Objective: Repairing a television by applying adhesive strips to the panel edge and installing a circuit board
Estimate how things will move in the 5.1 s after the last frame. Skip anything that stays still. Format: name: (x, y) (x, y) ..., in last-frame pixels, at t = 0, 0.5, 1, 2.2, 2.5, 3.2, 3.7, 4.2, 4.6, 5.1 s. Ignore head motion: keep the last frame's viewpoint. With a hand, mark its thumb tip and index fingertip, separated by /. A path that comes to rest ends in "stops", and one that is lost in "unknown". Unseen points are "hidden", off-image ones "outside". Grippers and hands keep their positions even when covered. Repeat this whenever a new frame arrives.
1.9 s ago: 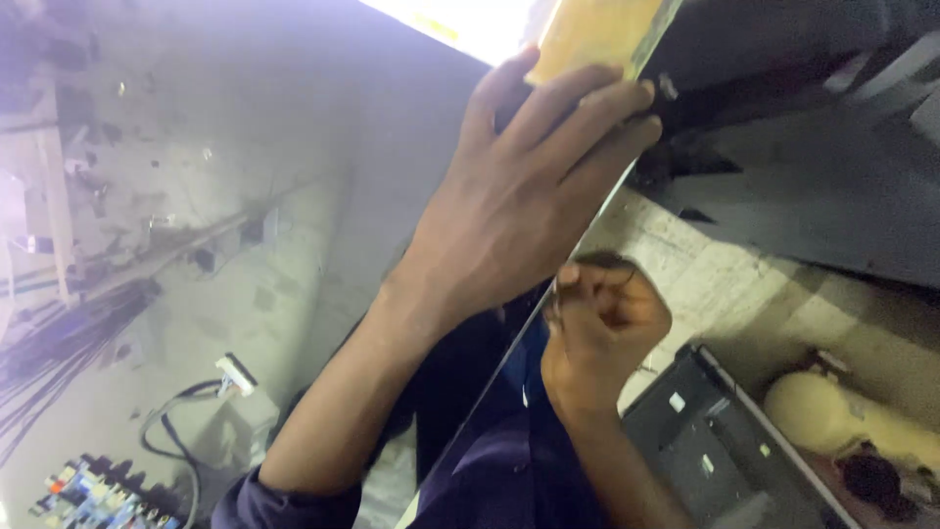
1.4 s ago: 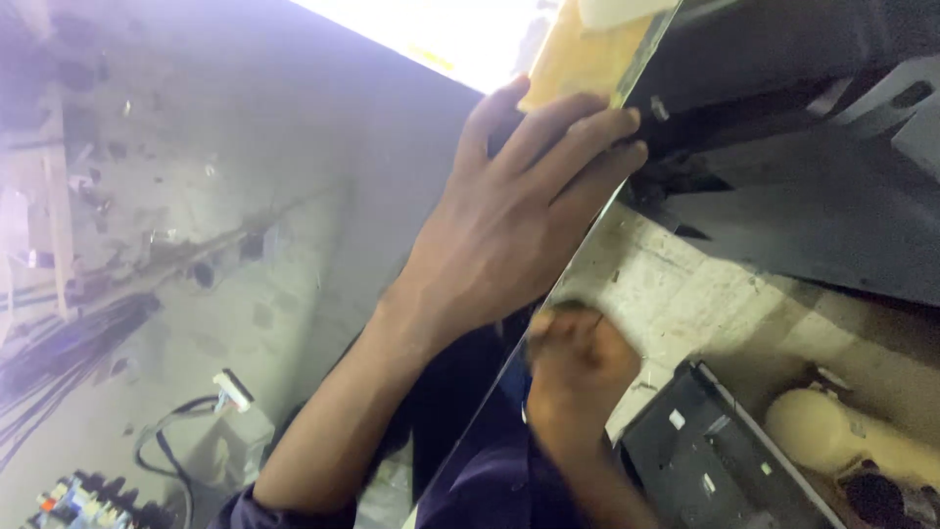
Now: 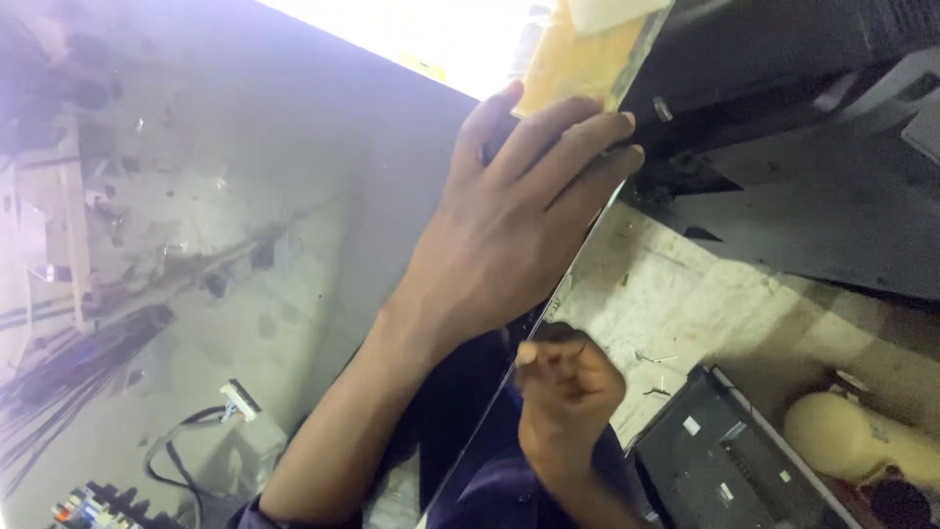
right hand: (519, 349)/(530, 358) (572, 333)/(550, 377) (555, 289)/(560, 305) (555, 339)/(576, 375) (542, 344)/(556, 379) (528, 343)/(565, 368) (524, 343)/(522, 349) (530, 310)/(532, 327) (526, 321)/(535, 347) (526, 318)/(533, 335)

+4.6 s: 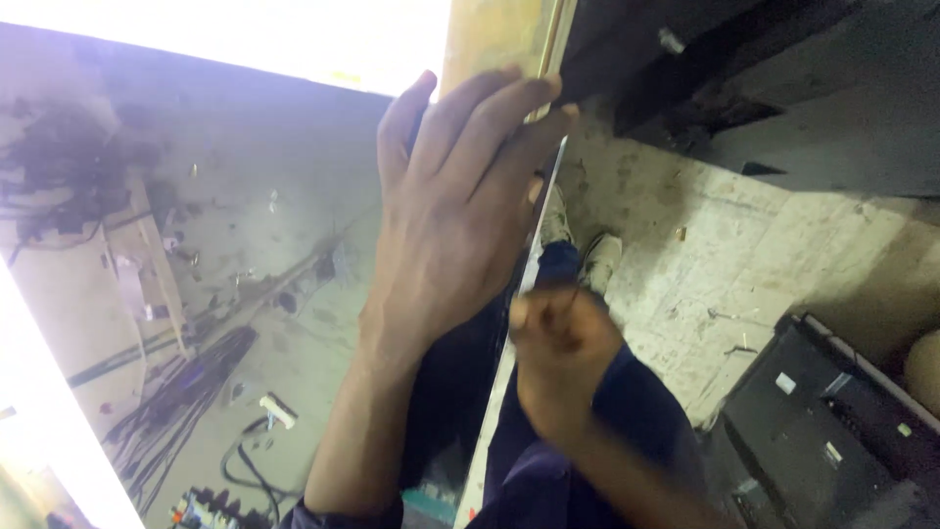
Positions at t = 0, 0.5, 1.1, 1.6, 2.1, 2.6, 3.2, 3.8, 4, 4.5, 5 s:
small white cotton wad: hidden hidden hidden hidden hidden hidden hidden (542, 285) (548, 300) (533, 301) (530, 303)
left hand: (536, 167)/(567, 120) (540, 151)/(562, 115) (548, 173)/(565, 121) (549, 156)/(570, 107) (548, 159)/(563, 119) (539, 162)/(566, 118) (537, 160)/(559, 119) (514, 168)/(552, 127) (502, 168)/(536, 131) (508, 167)/(536, 133) (509, 173)/(539, 130)
right hand: (521, 303)/(532, 328) (515, 301)/(526, 317) (510, 328)/(520, 340) (505, 329)/(526, 339) (527, 256)/(534, 280) (533, 303)/(534, 322) (511, 314)/(524, 328) (553, 290)/(552, 281) (552, 309)/(558, 290) (542, 306)/(538, 289) (529, 312)/(537, 294)

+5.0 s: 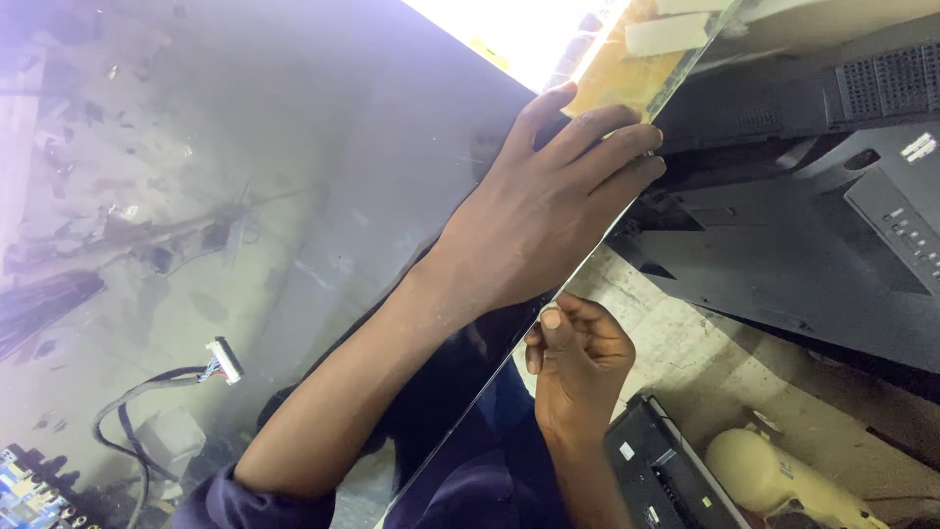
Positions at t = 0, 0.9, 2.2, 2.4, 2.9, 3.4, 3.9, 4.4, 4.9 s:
right hand: (549, 316)/(555, 303) (556, 297)/(556, 310) (552, 296)/(559, 307) (543, 320)/(541, 327) (560, 294)/(564, 317) (575, 273)/(575, 291) (547, 316)/(547, 331) (536, 326)/(539, 334) (540, 321)/(543, 340)

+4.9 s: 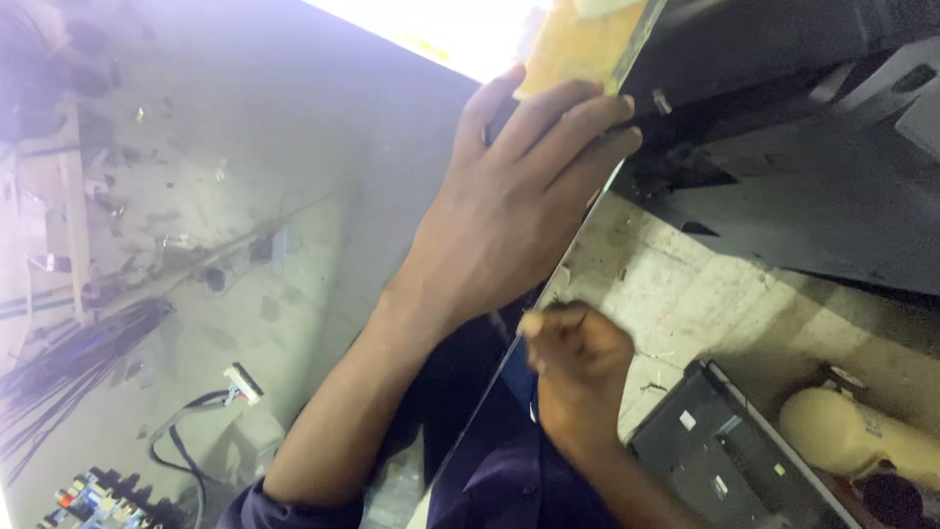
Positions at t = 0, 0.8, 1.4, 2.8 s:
right hand: (529, 318)/(537, 337) (538, 308)/(545, 325) (548, 295)/(559, 291) (550, 291)/(555, 299)

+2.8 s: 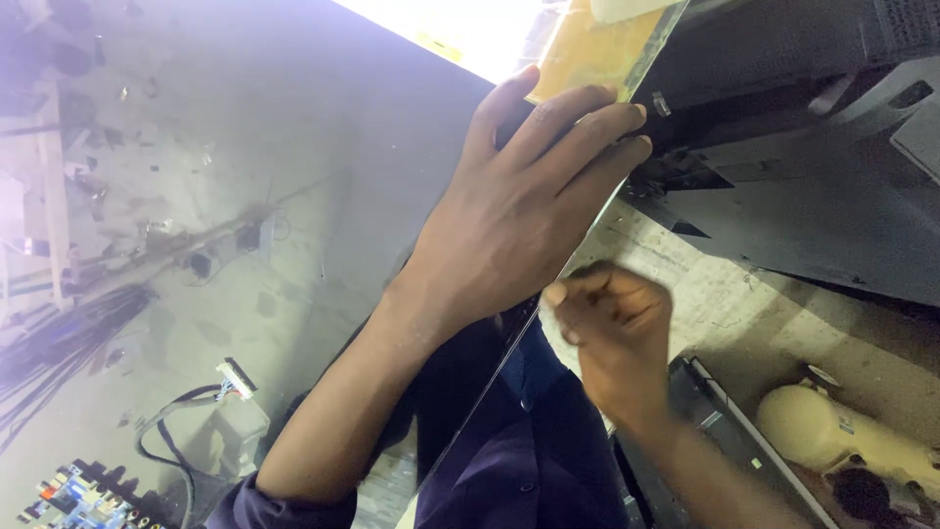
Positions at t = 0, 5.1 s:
blue circuit board with cable: (81, 501) outside
left hand: (602, 168)/(641, 143) outside

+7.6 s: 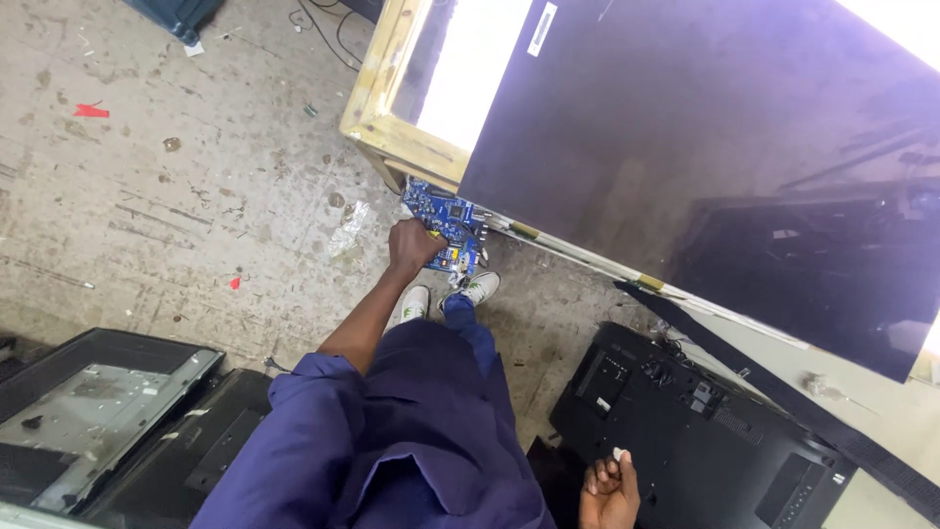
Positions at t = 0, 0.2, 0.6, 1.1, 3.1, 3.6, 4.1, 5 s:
blue circuit board with cable: (445, 229) (458, 225) (476, 231) hidden hidden hidden hidden hidden
small white cotton wad: (618, 454) (618, 456) (605, 461) (605, 462) outside outside outside (823, 359)
left hand: (439, 239)/(425, 245) (451, 226)/(438, 234) (474, 217)/(459, 217) (468, 219)/(463, 217) unknown
right hand: (626, 456)/(620, 458) (625, 460)/(621, 464) (611, 462)/(605, 463) (612, 463)/(607, 467) outside outside outside (827, 361)/(822, 361)

